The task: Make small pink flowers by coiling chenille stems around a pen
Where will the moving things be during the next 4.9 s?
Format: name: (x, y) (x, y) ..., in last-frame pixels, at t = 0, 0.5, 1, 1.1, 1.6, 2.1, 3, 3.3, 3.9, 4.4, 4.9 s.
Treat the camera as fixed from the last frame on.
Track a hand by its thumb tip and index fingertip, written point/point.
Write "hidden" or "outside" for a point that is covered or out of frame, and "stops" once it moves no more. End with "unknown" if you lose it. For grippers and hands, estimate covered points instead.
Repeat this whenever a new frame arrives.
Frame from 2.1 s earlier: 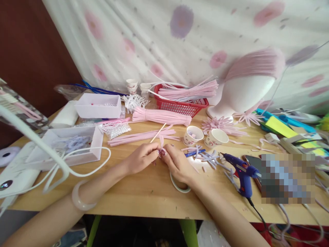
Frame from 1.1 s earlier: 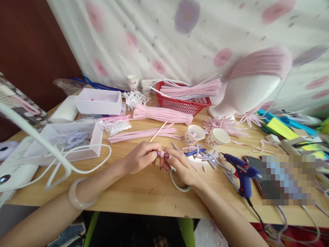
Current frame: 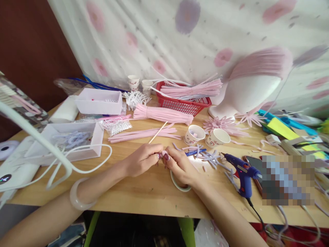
small coiled pink chenille stem: (163, 153) (164, 150) (164, 149) (164, 150) (161, 149) (162, 148) (164, 146) stops
left hand: (162, 155)/(158, 163) (160, 148)/(156, 153) (163, 149)/(158, 159) (162, 150)/(156, 159) (163, 149)/(154, 157) (162, 151)/(159, 162) (163, 149)/(160, 157) (162, 149)/(161, 156) (159, 148)/(156, 156) (162, 146)/(165, 144) (160, 145)/(160, 145)
right hand: (164, 156)/(164, 165) (169, 152)/(170, 159) (165, 154)/(166, 159) (165, 155)/(165, 159) (166, 153)/(166, 154) (166, 150)/(162, 151) (167, 149)/(164, 149) stops

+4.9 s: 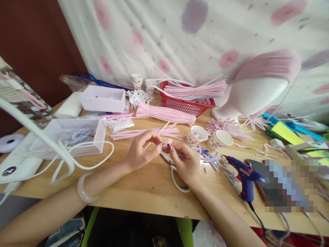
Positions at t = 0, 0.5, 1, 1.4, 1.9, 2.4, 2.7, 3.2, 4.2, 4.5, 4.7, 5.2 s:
small coiled pink chenille stem: (166, 145) (165, 147) (165, 146) (166, 144) (165, 147) (165, 150) (166, 149) (167, 148) (169, 152) (170, 153) (169, 153) (168, 149)
left hand: (162, 144)/(162, 144) (162, 147)/(163, 153) (164, 145)/(163, 150) (165, 143)/(164, 151) (168, 148)/(166, 152) (166, 149)/(163, 151) (169, 148)/(170, 155) (169, 150)/(169, 158) (170, 151)/(167, 159) (171, 152)/(169, 159) (170, 152)/(171, 157) (165, 146)/(163, 155)
right hand: (169, 147)/(166, 147) (168, 151)/(163, 147) (167, 144)/(166, 147) (167, 147)/(166, 148) (168, 146)/(165, 149) (166, 145)/(169, 140) (167, 143)/(175, 142) (170, 142)/(170, 143) (172, 147)/(178, 149) (174, 146)/(182, 147) (171, 151)/(180, 154) (176, 143)/(177, 151)

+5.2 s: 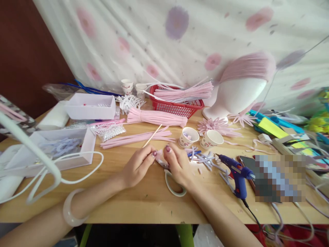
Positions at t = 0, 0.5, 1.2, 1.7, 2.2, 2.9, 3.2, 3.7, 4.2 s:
left hand: (156, 151)/(155, 160) (158, 153)/(156, 161) (155, 158)/(153, 167) (160, 154)/(153, 164) (156, 150)/(154, 159) stops
right hand: (167, 147)/(169, 155) (161, 153)/(159, 164) (158, 152)/(159, 166) (160, 156)/(159, 167) (161, 155)/(157, 165) (160, 157)/(155, 165) (160, 157)/(154, 165) (158, 157)/(154, 164) (158, 155)/(156, 163)

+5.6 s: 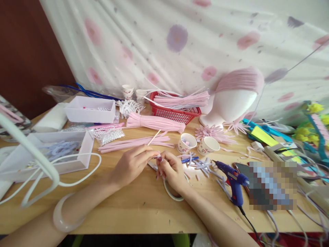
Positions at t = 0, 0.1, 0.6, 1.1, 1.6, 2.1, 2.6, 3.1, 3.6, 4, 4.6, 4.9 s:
left hand: (151, 157)/(160, 156) (151, 157)/(160, 157) (151, 154)/(155, 157) (150, 159)/(156, 160) (156, 152)/(154, 159) (158, 156)/(154, 162) (156, 161)/(156, 165) (159, 163)/(157, 169) (157, 159)/(157, 160) (157, 156)/(156, 161) (160, 156)/(157, 162) (162, 159)/(159, 164)
right hand: (159, 157)/(159, 166) (159, 157)/(159, 167) (156, 158)/(157, 167) (156, 160)/(154, 168) (160, 155)/(159, 164) (158, 161)/(158, 169) (160, 167)/(165, 170) (160, 154)/(161, 158) (159, 155)/(160, 156) (160, 153)/(159, 155) stops

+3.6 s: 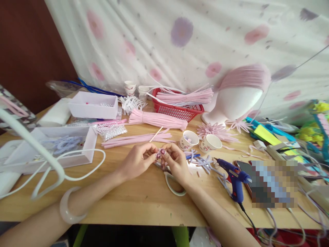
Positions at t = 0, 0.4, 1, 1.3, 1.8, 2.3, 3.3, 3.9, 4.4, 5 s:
left hand: (160, 155)/(159, 156) (160, 152)/(159, 157) (162, 152)/(159, 158) (165, 155)/(162, 160) (162, 157)/(159, 162) (165, 153)/(163, 159) (160, 153)/(160, 160) (161, 156)/(158, 155) (160, 151)/(158, 150) (159, 152)/(159, 150)
right hand: (162, 151)/(162, 152) (163, 149)/(162, 151) (163, 149)/(163, 153) (162, 147)/(163, 153) (161, 147)/(163, 153) (167, 146)/(167, 151) (163, 154)/(162, 147) (161, 158)/(162, 156) (166, 150)/(166, 153) (164, 153)/(162, 157)

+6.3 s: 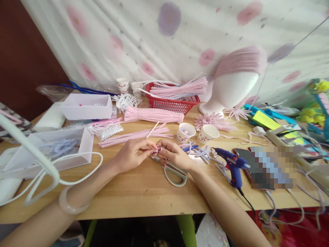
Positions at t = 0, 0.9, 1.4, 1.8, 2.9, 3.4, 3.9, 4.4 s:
small coiled pink chenille stem: (157, 149) (156, 155) (155, 149) (155, 147) (156, 146) (158, 154) (164, 163) (156, 153)
left hand: (153, 151)/(157, 151) (156, 155)/(154, 155) (157, 149)/(155, 150) (154, 145)/(155, 149) (156, 146)/(154, 148) (157, 153)/(155, 157) (156, 163)/(158, 167) (154, 153)/(153, 156)
right hand: (157, 148)/(158, 152) (157, 151)/(158, 155) (159, 151)/(159, 154) (158, 146)/(158, 150) (158, 148)/(161, 156) (160, 151)/(162, 165) (168, 141)/(171, 154) (158, 149)/(161, 158)

